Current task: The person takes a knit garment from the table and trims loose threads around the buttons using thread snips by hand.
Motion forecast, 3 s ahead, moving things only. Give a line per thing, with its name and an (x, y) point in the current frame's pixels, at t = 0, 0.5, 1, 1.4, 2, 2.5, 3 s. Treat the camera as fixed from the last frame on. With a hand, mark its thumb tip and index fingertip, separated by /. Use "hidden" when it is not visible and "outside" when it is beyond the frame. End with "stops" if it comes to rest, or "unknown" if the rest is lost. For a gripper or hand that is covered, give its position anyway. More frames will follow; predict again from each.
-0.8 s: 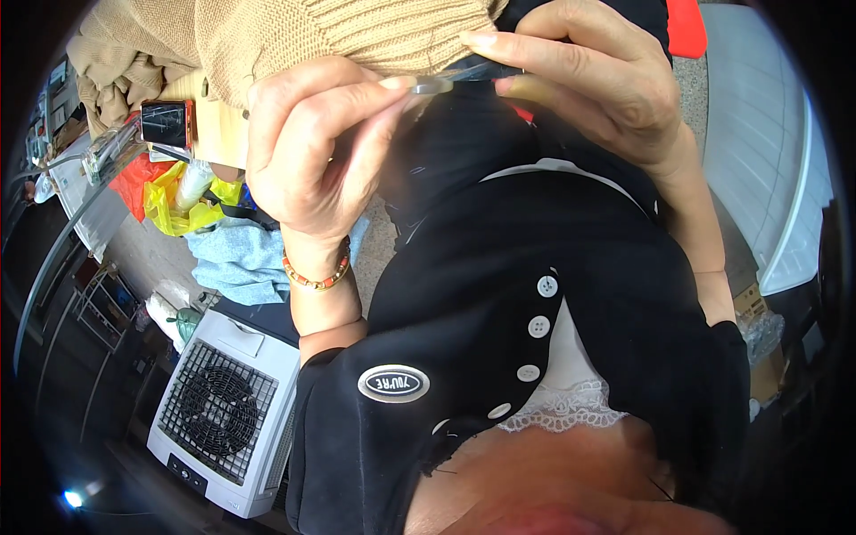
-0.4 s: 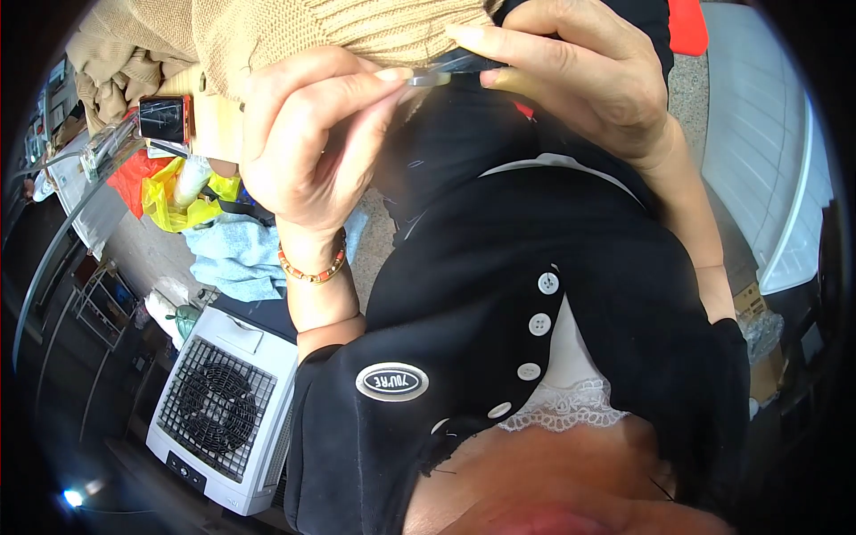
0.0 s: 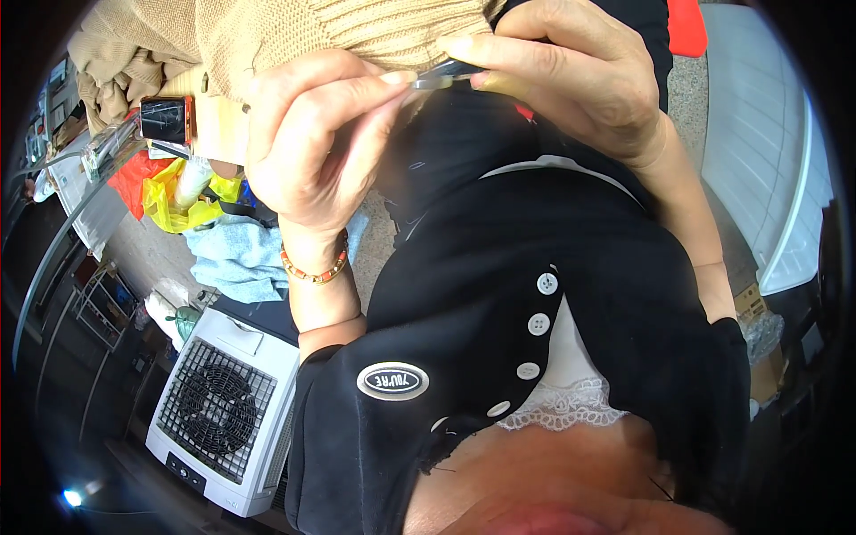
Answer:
beige knit garment: (334, 27) outside outside outside outside outside outside
black thread snips: (463, 70) (548, 5) outside outside hidden hidden outside
left hand: (396, 89)/(391, 72) (395, 75)/(413, 29) outside outside outside outside outside
right hand: (487, 85)/(469, 34) (523, 56)/outside outside outside unknown

